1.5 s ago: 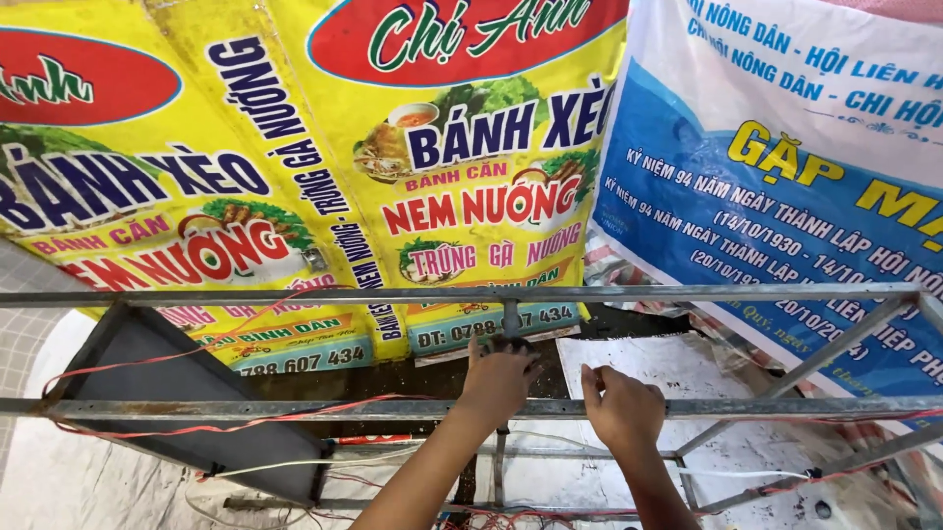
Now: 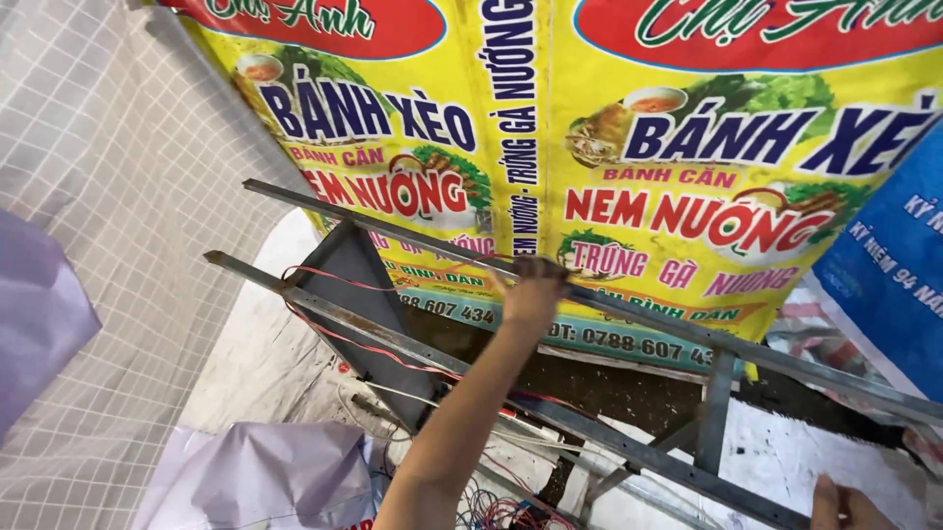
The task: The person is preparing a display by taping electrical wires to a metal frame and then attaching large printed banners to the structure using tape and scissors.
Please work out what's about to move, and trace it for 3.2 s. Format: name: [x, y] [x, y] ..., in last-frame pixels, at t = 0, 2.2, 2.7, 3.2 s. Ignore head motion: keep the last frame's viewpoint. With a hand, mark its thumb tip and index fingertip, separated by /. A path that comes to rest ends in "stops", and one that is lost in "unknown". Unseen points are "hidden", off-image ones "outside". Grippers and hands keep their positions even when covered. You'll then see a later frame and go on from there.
small dark scouring pad: [539, 268] outside outside outside
right hand: [828, 480]/[833, 502] outside outside outside

